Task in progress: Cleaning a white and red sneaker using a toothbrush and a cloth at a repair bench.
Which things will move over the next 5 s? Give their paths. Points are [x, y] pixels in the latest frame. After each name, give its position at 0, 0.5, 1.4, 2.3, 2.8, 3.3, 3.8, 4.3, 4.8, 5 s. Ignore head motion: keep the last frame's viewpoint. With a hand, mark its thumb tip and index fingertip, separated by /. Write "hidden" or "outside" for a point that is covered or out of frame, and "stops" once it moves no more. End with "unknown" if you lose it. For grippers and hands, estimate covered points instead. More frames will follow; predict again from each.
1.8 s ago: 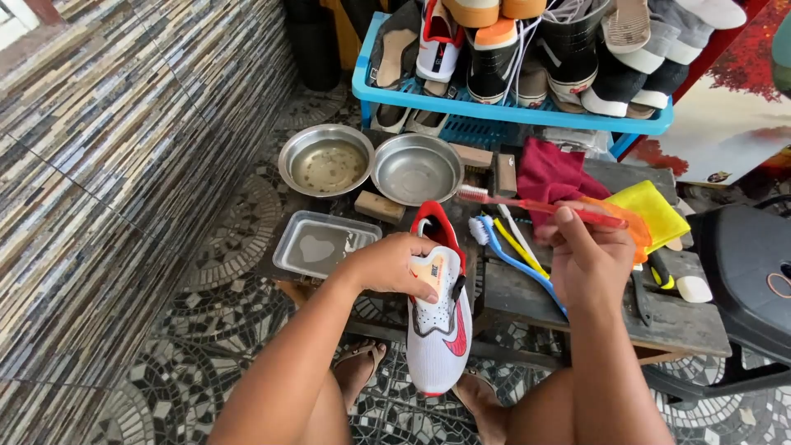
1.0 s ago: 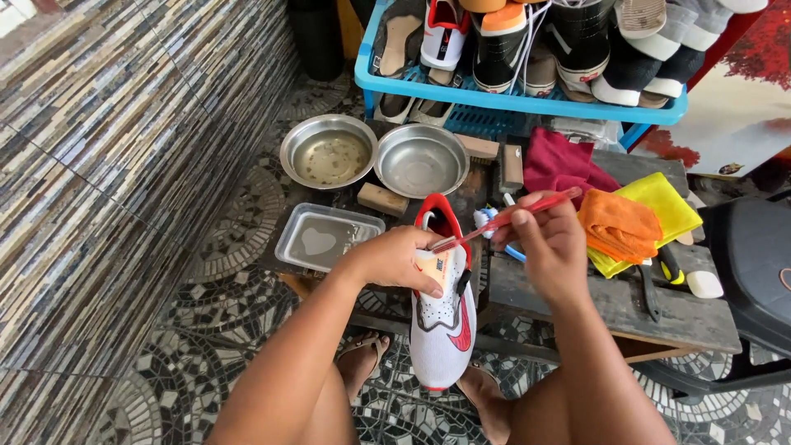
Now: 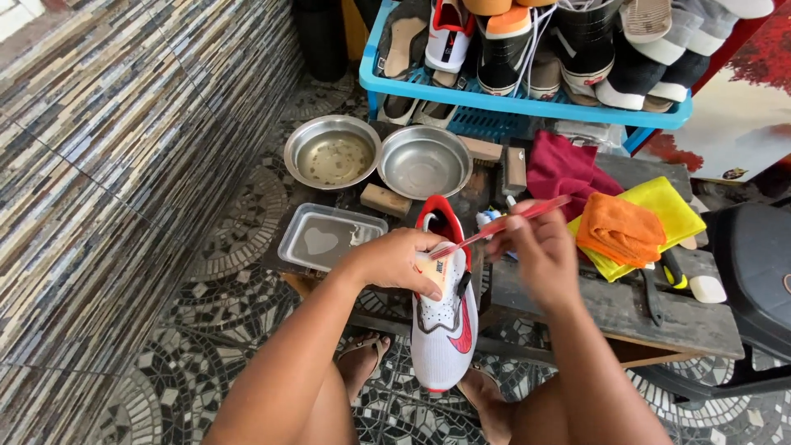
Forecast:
red toothbrush: [501, 226] [508, 219] [502, 219] [512, 224] [529, 220] [523, 224] [498, 240] [514, 222] [518, 224] [498, 239]
right hand: [517, 219]/[521, 210] [531, 213]/[534, 205] [522, 208]/[524, 204] [523, 216]/[522, 212] [544, 216]/[544, 207] [529, 226]/[528, 218] [502, 240]/[499, 230] [518, 220]/[511, 213] [527, 223]/[524, 213] [504, 241]/[502, 232]

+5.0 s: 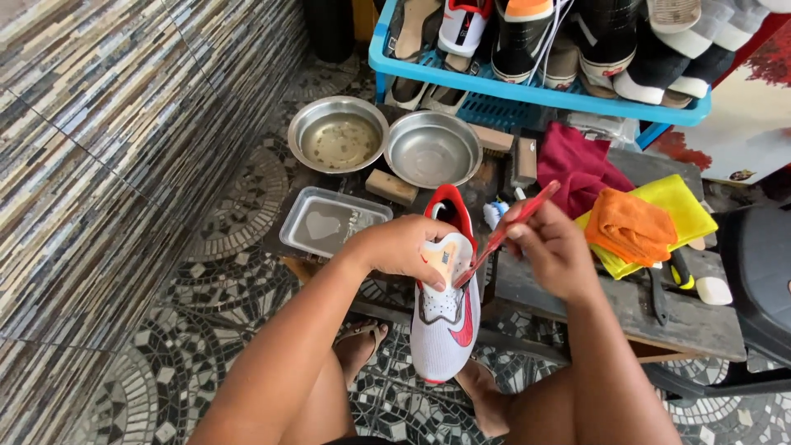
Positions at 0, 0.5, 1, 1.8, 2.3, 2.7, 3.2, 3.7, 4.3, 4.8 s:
red toothbrush: [507, 230] [520, 219] [519, 208] [514, 205] [503, 206] [501, 214] [513, 204] [513, 205] [525, 207] [551, 195]
right hand: [513, 231]/[512, 222] [532, 213]/[527, 206] [531, 203]/[529, 194] [523, 199]/[525, 179] [509, 201]/[511, 187] [507, 208]/[509, 194] [524, 197]/[528, 185] [526, 195]/[531, 185] [539, 199]/[544, 187] [572, 187]/[577, 180]

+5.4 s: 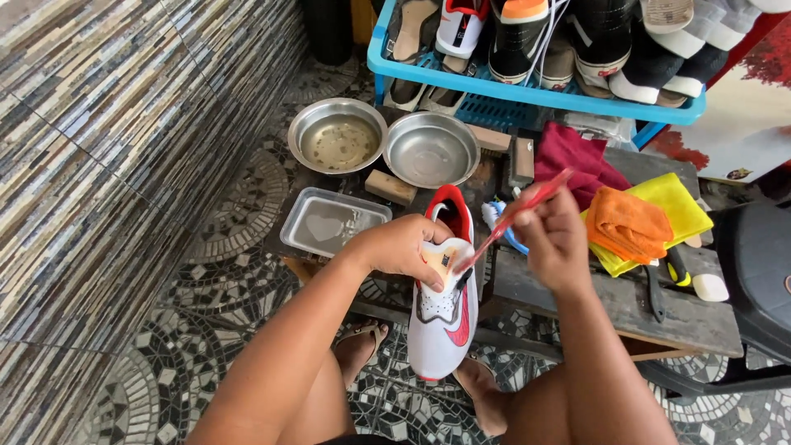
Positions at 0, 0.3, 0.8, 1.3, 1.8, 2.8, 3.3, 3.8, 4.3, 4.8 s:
red toothbrush: [510, 219] [505, 216] [521, 209] [529, 208] [517, 217] [511, 223] [520, 216] [517, 218] [562, 214] [512, 224]
right hand: [521, 213]/[527, 203] [510, 213]/[516, 198] [522, 207]/[530, 195] [547, 204]/[553, 193] [530, 210]/[538, 200] [523, 220]/[530, 206] [534, 211]/[537, 200] [528, 213]/[535, 203] [582, 208]/[588, 198] [526, 215]/[533, 204]

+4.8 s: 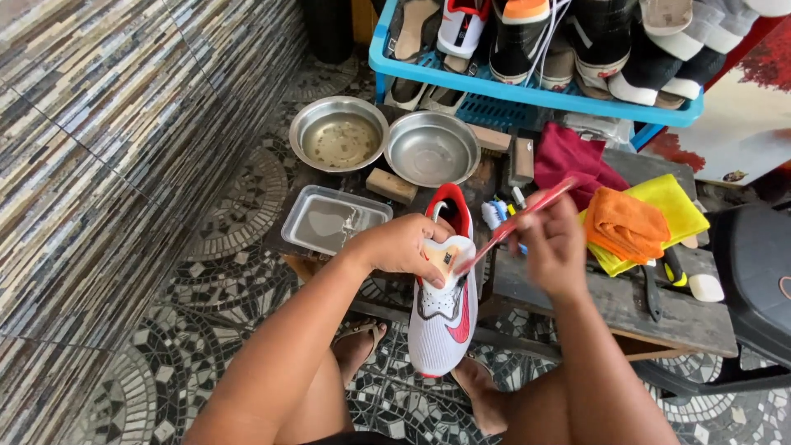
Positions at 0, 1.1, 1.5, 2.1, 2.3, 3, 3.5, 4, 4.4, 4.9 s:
red toothbrush: [513, 224] [526, 219] [499, 238] [508, 232] [518, 223] [523, 217] [530, 214] [531, 218] [518, 222] [520, 216]
left hand: [444, 291]/[452, 262] [443, 291]/[450, 261] [441, 291]/[450, 262] [443, 288]/[450, 262] [444, 288]/[450, 258] [445, 290]/[450, 262] [443, 290]/[455, 260] [459, 279]/[460, 230] [470, 274]/[465, 227] [462, 271]/[459, 226]
right hand: [526, 215]/[533, 204] [543, 212]/[548, 204] [503, 233]/[509, 224] [516, 227]/[525, 217] [537, 214]/[538, 210] [539, 212]/[542, 208] [554, 207]/[561, 202] [546, 214]/[553, 211] [526, 218]/[540, 212] [530, 211]/[544, 206]

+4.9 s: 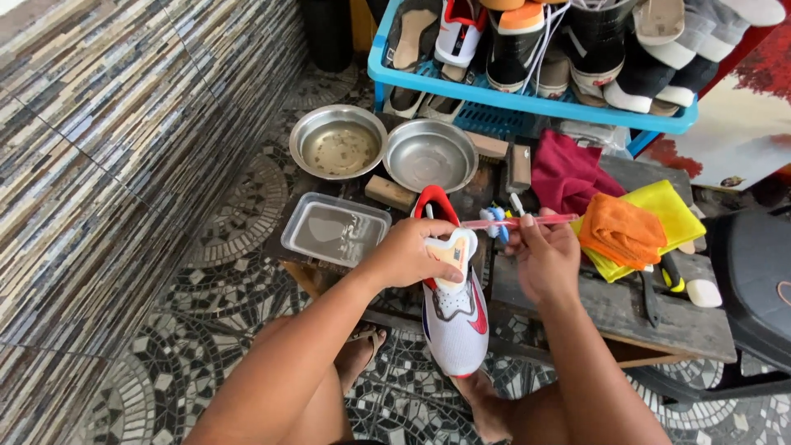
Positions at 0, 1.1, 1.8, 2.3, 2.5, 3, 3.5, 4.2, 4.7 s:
red toothbrush: [518, 222] [523, 217] [545, 215] [518, 233] [497, 236] [499, 235] [512, 234] [526, 232] [513, 232]
right hand: [528, 218]/[542, 213] [531, 214]/[554, 203] [556, 209]/[578, 202] [519, 231]/[540, 223] [499, 233]/[521, 226] [505, 231]/[529, 225] [522, 226]/[544, 221] [530, 225]/[555, 218] [518, 226]/[543, 220]

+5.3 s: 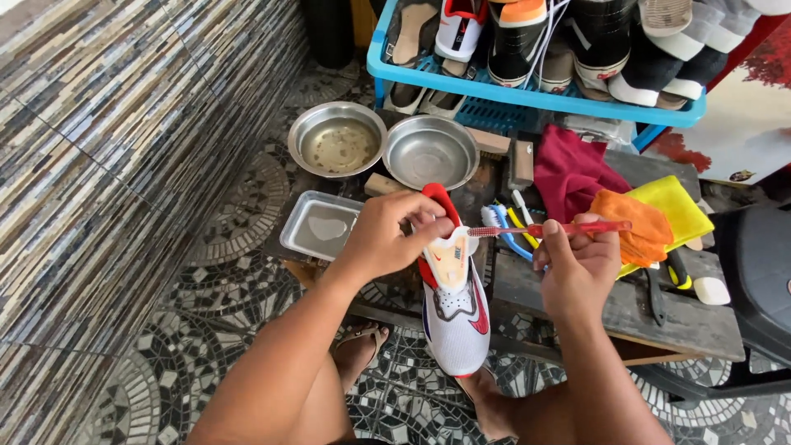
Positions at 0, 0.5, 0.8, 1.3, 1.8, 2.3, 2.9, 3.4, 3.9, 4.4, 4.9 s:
red toothbrush: [550, 230] [526, 238] [512, 240] [519, 237] [503, 231] [496, 231] [518, 229] [495, 226] [524, 229] [505, 236] [496, 246]
left hand: [456, 229]/[443, 217] [411, 185]/[444, 218] [393, 175]/[441, 209] [394, 175]/[442, 209] [398, 174]/[441, 205] [398, 171]/[440, 202] [395, 174]/[439, 204] [399, 171]/[440, 204] [402, 173]/[440, 203] [406, 177]/[439, 205] [438, 207]/[438, 208]
right hand: [552, 224]/[579, 218] [529, 235]/[551, 228] [519, 235]/[540, 228] [522, 235]/[542, 225] [514, 227]/[533, 220] [499, 229]/[522, 219] [523, 223]/[546, 215] [500, 223]/[522, 214] [532, 224]/[552, 219] [506, 231]/[525, 219] [497, 245]/[509, 233]

